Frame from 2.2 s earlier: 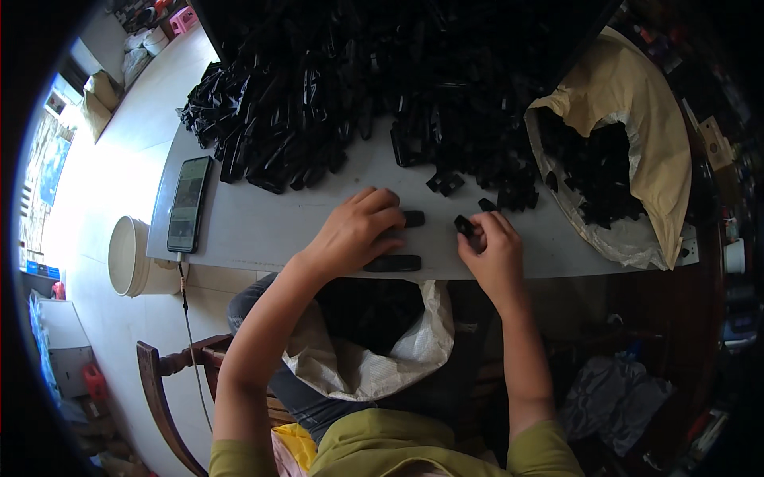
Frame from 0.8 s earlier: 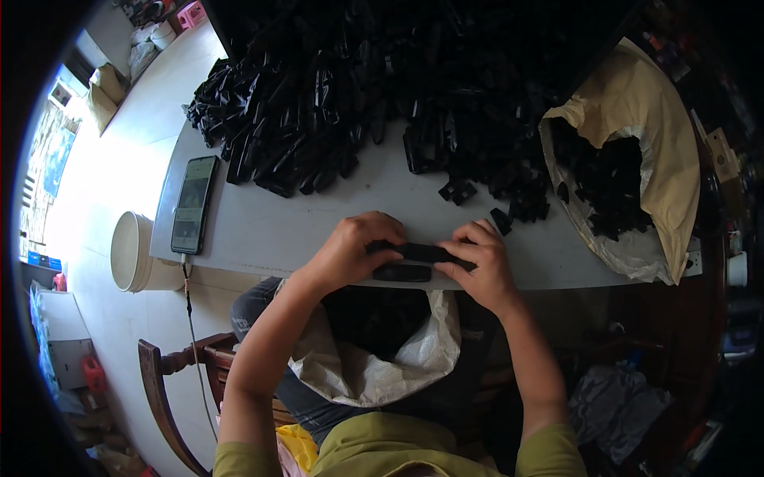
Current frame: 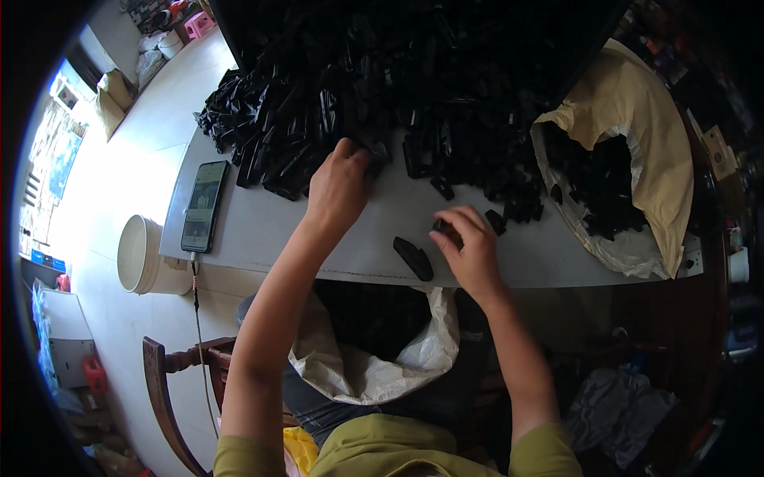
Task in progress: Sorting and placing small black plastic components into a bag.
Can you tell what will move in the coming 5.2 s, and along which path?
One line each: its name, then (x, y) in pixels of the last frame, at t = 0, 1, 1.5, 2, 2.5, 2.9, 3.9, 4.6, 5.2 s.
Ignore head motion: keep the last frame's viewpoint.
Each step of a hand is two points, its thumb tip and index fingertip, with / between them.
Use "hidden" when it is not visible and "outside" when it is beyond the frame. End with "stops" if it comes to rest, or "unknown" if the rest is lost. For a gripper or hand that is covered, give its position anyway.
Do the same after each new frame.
black plastic clip: (371, 161) (403, 249) hidden hidden hidden hidden hidden hidden hidden
black plastic clip: hidden hidden (348, 215) (374, 231) (389, 253) (400, 277) hidden hidden hidden
black plastic clip: hidden hidden hidden hidden hidden hidden (395, 245) (403, 279) (403, 279)
black plastic clip: hidden hidden hidden hidden hidden hidden (400, 181) (400, 181) (395, 235)
small black plastic insert: (444, 228) (448, 254) hidden hidden hidden hidden hidden hidden hidden
small black plastic insert: hidden (494, 222) (490, 223) (461, 241) (438, 256) hidden hidden hidden hidden
left hand: (361, 177)/(363, 164) (388, 256)/(391, 239) (369, 285)/(374, 268) (379, 241)/(370, 230) (380, 264)/(384, 246) (382, 215)/(395, 193) (388, 253)/(393, 234) (390, 254)/(401, 235) (392, 242)/(396, 221)
right hand: (435, 235)/(435, 215) (430, 262)/(433, 241) (489, 229)/(493, 218) (458, 245)/(462, 228) (423, 263)/(426, 245) (426, 210)/(430, 191) (418, 258)/(414, 233) (425, 226)/(422, 206) (426, 239)/(420, 215)

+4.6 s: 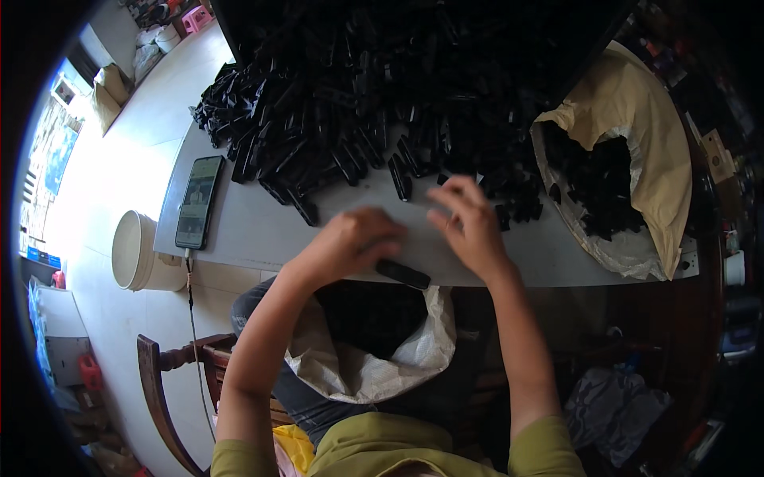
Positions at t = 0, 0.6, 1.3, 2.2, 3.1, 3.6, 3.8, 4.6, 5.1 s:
black plastic clip: (400, 178) (395, 232) (401, 241) (416, 277) (416, 277) hidden hidden hidden hidden
black plastic clip: (411, 156) (411, 156) (411, 156) (395, 218) (396, 248) hidden hidden hidden hidden
black plastic clip: (303, 206) (303, 206) (303, 206) (303, 206) (303, 206) (310, 220) (372, 242) (370, 283) hidden
black plastic clip: hidden hidden hidden hidden hidden hidden (330, 192) (330, 192) (357, 212)
small black plastic insert: hidden hidden hidden hidden hidden (462, 218) (432, 229) hidden hidden
left hand: (390, 251)/(401, 232) (392, 239)/(396, 218) (397, 246)/(406, 229) (384, 226)/(385, 205) (386, 255)/(389, 236) (308, 221)/(309, 203) (367, 254)/(367, 241) (360, 278)/(366, 264) (348, 219)/(352, 202)
right hand: (425, 223)/(423, 203) (426, 236)/(421, 212) (419, 237)/(407, 210) (446, 218)/(443, 195) (434, 233)/(440, 218) (455, 227)/(461, 210) (434, 239)/(439, 221) (446, 245)/(452, 231) (467, 221)/(470, 204)

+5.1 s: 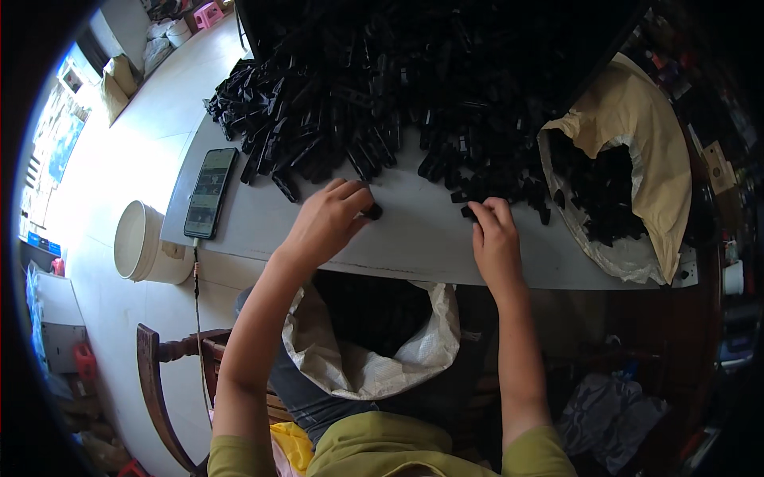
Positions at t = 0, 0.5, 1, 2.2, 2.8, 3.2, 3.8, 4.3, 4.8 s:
black plastic clip: (368, 209) (387, 234) (387, 243) hidden hidden hidden hidden hidden hidden
black plastic clip: hidden hidden hidden (356, 184) (380, 240) (394, 256) (402, 254) stops
black plastic clip: hidden hidden hidden hidden (367, 160) (367, 160) (383, 211) (392, 237) (399, 270)
small black plastic insert: (469, 212) (486, 221) (434, 247) hidden hidden hidden hidden hidden hidden
small black plastic insert: hidden hidden hidden (442, 228) (430, 251) hidden hidden hidden hidden
small black plastic insert: hidden hidden hidden hidden hidden hidden (463, 239) (430, 244) hidden
left hand: (357, 216)/(362, 200) (379, 244)/(382, 225) (385, 250)/(387, 232) (362, 199)/(352, 172) (377, 252)/(379, 235) (379, 254)/(388, 237) (375, 231)/(374, 217) (384, 246)/(391, 228) (367, 164)/(381, 147)
right hand: (473, 223)/(477, 206) (479, 224)/(487, 209) (419, 257)/(425, 235) (441, 232)/(439, 217) (422, 260)/(422, 241) (444, 239)/(453, 225) (460, 239)/(464, 223) (418, 249)/(417, 229) (453, 218)/(446, 202)

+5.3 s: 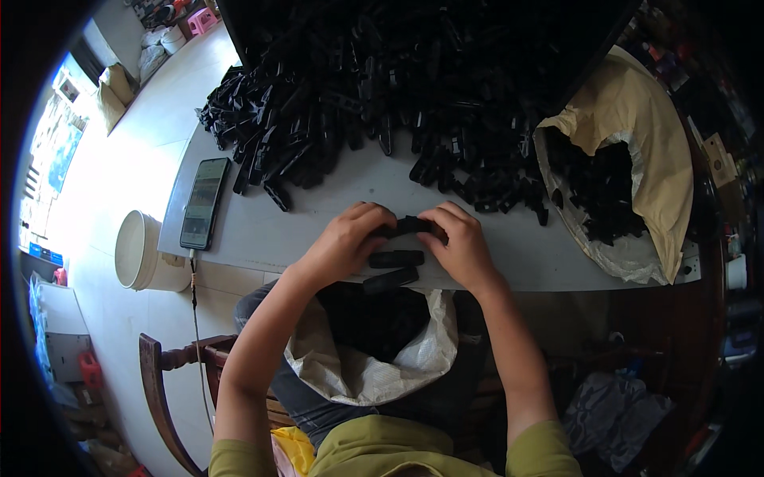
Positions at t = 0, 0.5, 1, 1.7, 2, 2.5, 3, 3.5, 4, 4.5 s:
black plastic clip: (394, 227) (389, 249) (391, 285) (391, 285) (391, 285) hidden hidden hidden hidden hidden
black plastic clip: hidden hidden (394, 178) (394, 244) (395, 250) hidden hidden hidden hidden hidden
black plastic clip: hidden hidden (429, 173) (429, 173) (429, 173) (430, 173) (392, 246) (386, 257) hidden hidden
black plastic clip: hidden hidden (277, 195) (277, 195) (277, 195) (277, 195) (277, 195) (277, 195) (292, 226) (380, 256)
small black plastic insert: hidden hidden (468, 197) (434, 245) (432, 255) hidden hidden hidden hidden hidden
small black plastic insert: hidden hidden hidden hidden hidden (471, 208) (438, 250) (419, 266) hidden hidden
left hand: (381, 240)/(388, 228) (374, 257)/(381, 245) (383, 179)/(389, 172) (390, 254)/(396, 234) (391, 259)/(395, 241) (427, 175)/(426, 162) (393, 256)/(396, 239) (385, 271)/(389, 250) (305, 236)/(291, 218) (380, 260)/(384, 239)
right hand: (425, 235)/(425, 217) (418, 247)/(419, 227) (468, 210)/(468, 187) (425, 247)/(426, 230) (421, 262)/(423, 244) (482, 222)/(476, 204) (424, 253)/(427, 233) (404, 275)/(405, 254) (481, 221)/(492, 216) (440, 236)/(439, 226)

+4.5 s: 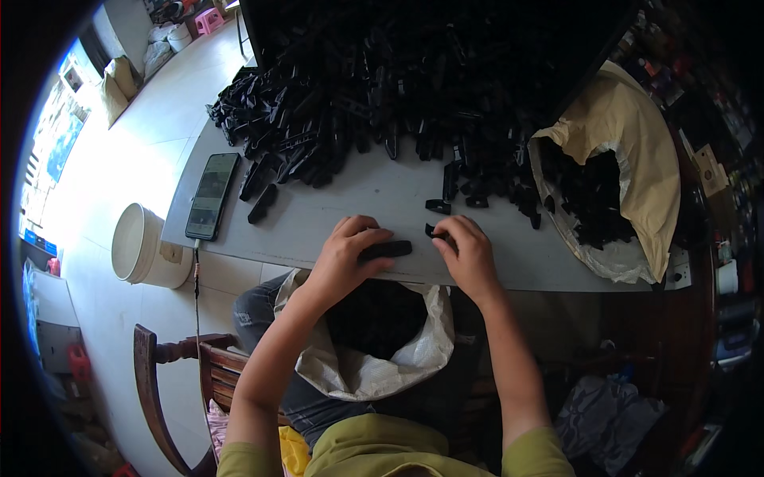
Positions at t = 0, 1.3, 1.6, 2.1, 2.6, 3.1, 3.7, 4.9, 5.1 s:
black plastic clip: hidden (263, 194) (352, 230) (385, 248) (428, 284) (428, 284) hidden hidden hidden
black plastic clip: (450, 181) (450, 181) (450, 181) (450, 181) (443, 195) (389, 244) (380, 283) hidden hidden
black plastic clip: hidden hidden hidden hidden hidden hidden hidden (370, 215) (383, 243)
small black plastic insert: hidden (436, 209) (439, 236) (419, 256) hidden hidden hidden hidden hidden
small black plastic insert: hidden hidden hidden hidden (471, 219) (430, 245) hidden hidden hidden
left hand: (383, 257)/(387, 237) (271, 201)/(267, 192) (358, 236)/(358, 208) (382, 258)/(386, 239) (428, 194)/(439, 184) (383, 257)/(390, 240) (369, 285)/(376, 271) (372, 231)/(374, 216) (375, 246)/(375, 229)
right hand: (440, 237)/(440, 226) (441, 217)/(441, 199) (431, 242)/(437, 226) (409, 262)/(408, 242) (469, 223)/(471, 205) (419, 251)/(425, 234) (420, 230)/(427, 205) (443, 239)/(435, 226) (425, 241)/(427, 224)

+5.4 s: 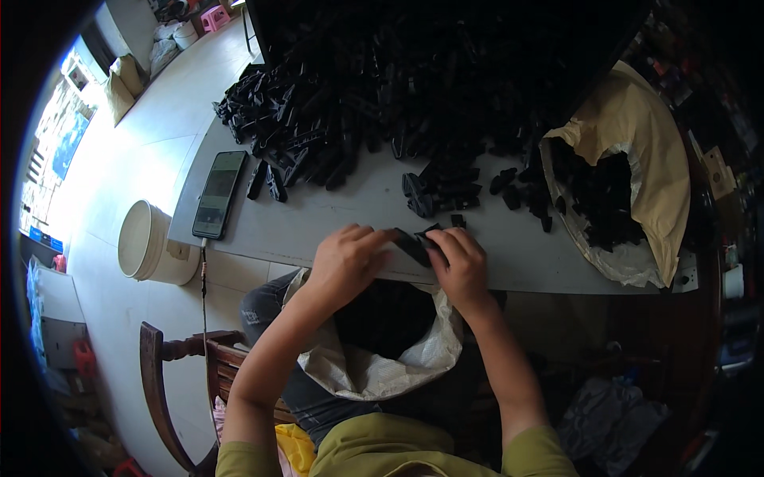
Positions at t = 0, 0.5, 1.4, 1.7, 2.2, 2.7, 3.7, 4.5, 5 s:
black plastic clip: (411, 247) (418, 240) (399, 261) (399, 263) hidden hidden hidden hidden hidden
black plastic clip: hidden hidden hidden hidden (412, 187) (427, 198) (391, 262) hidden hidden
black plastic clip: hidden hidden hidden hidden hidden hidden (427, 201) (418, 247) (405, 257)
small black plastic insert: hidden hidden (440, 228) (440, 228) (439, 228) (469, 229) (423, 269) hidden hidden
small black plastic insert: hidden hidden hidden hidden hidden hidden (460, 226) (447, 244) (437, 266)
left hand: (389, 260)/(395, 237) (427, 276)/(429, 247) (389, 269)/(392, 254) (386, 269)/(391, 254) (399, 249)/(410, 233) (418, 213)/(426, 191) (390, 270)/(400, 253) (404, 250)/(417, 232) (403, 271)/(408, 256)
right hand: (428, 250)/(427, 235) (465, 251)/(458, 234) (422, 274)/(418, 248) (429, 273)/(432, 253) (435, 246)/(438, 223) (463, 235)/(461, 215) (413, 278)/(416, 258) (442, 254)/(446, 236) (432, 267)/(433, 246)

